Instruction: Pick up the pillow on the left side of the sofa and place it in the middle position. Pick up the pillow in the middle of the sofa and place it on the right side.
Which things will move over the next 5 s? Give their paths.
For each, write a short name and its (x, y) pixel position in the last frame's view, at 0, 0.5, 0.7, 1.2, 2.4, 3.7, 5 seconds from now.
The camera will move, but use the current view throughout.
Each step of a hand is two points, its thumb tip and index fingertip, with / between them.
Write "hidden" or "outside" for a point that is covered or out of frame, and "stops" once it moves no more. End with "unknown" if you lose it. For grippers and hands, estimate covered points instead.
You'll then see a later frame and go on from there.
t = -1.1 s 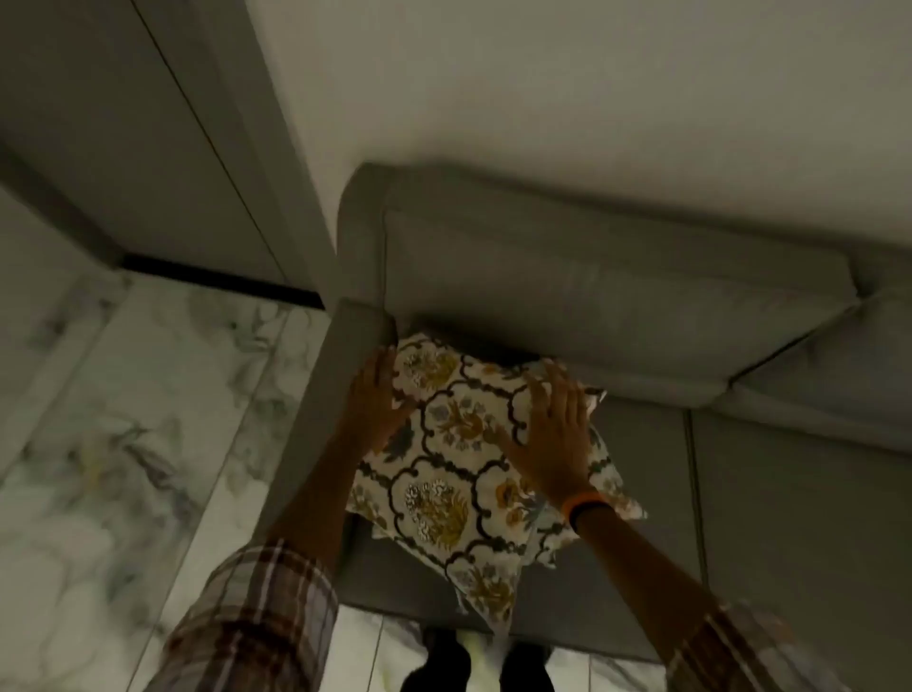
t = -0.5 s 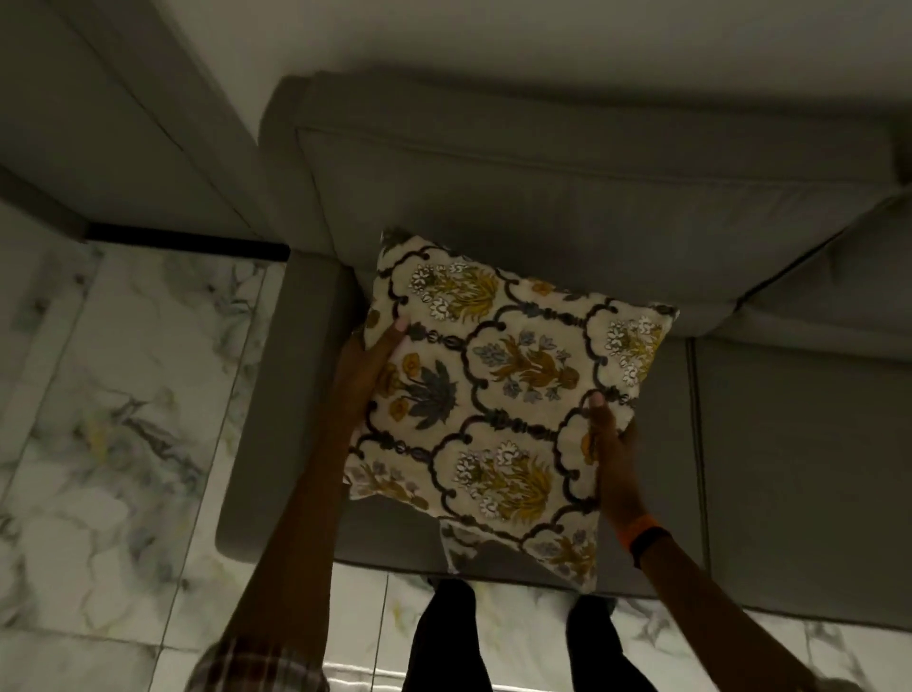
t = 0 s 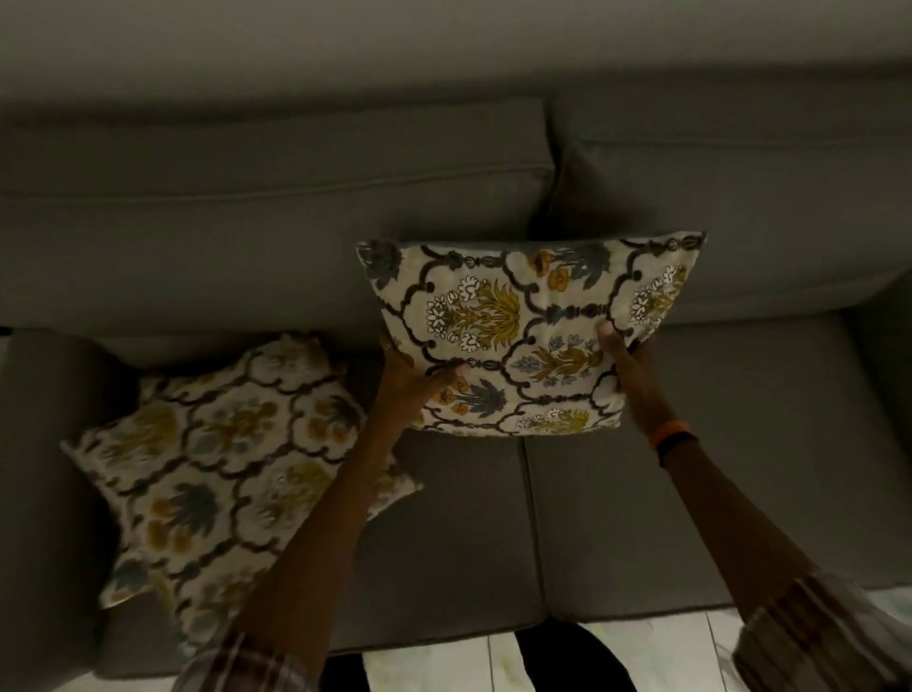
floral patterned pillow: (527, 335) (524, 345) (527, 343) (511, 347) stops
floral patterned pillow: (235, 478) (235, 478) (235, 478) (189, 488) (863, 334) (778, 350) (778, 350)
floral patterned pillow: (128, 578) (128, 578) (128, 578) (128, 578) (128, 578) (128, 578) (173, 372)
left hand: (464, 375)/(402, 324) (480, 365)/(426, 342) (453, 382)/(393, 347) (190, 465)/(93, 466) (767, 404)/(725, 354) (414, 500)/(405, 451) (132, 436)/(82, 401)
right hand: (597, 322)/(618, 298) (582, 339)/(591, 317) (576, 355)/(611, 348) (274, 430)/(329, 401) outside (446, 476)/(456, 463) (209, 428)/(261, 375)

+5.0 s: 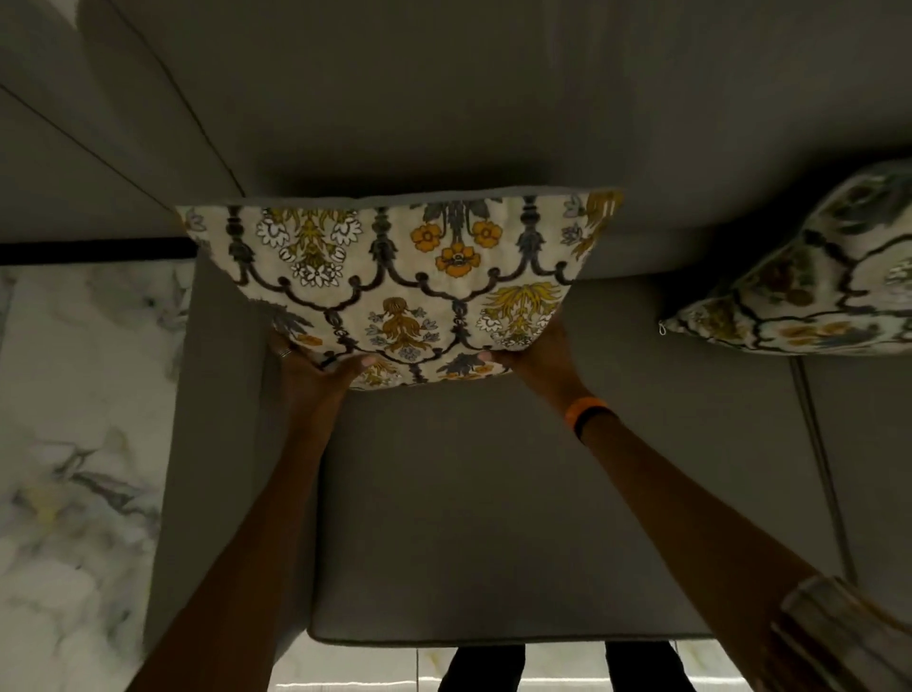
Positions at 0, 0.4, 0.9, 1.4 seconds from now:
floral patterned pillow: (819, 278) (819, 278) (885, 256) (852, 260)
floral patterned pillow: (399, 285) (393, 311) stops
left hand: (371, 360)/(315, 312) (507, 392)/(421, 384) (847, 328)/(822, 263) (814, 328)/(779, 279)
right hand: (471, 355)/(515, 293) (596, 406)/(634, 335) outside outside

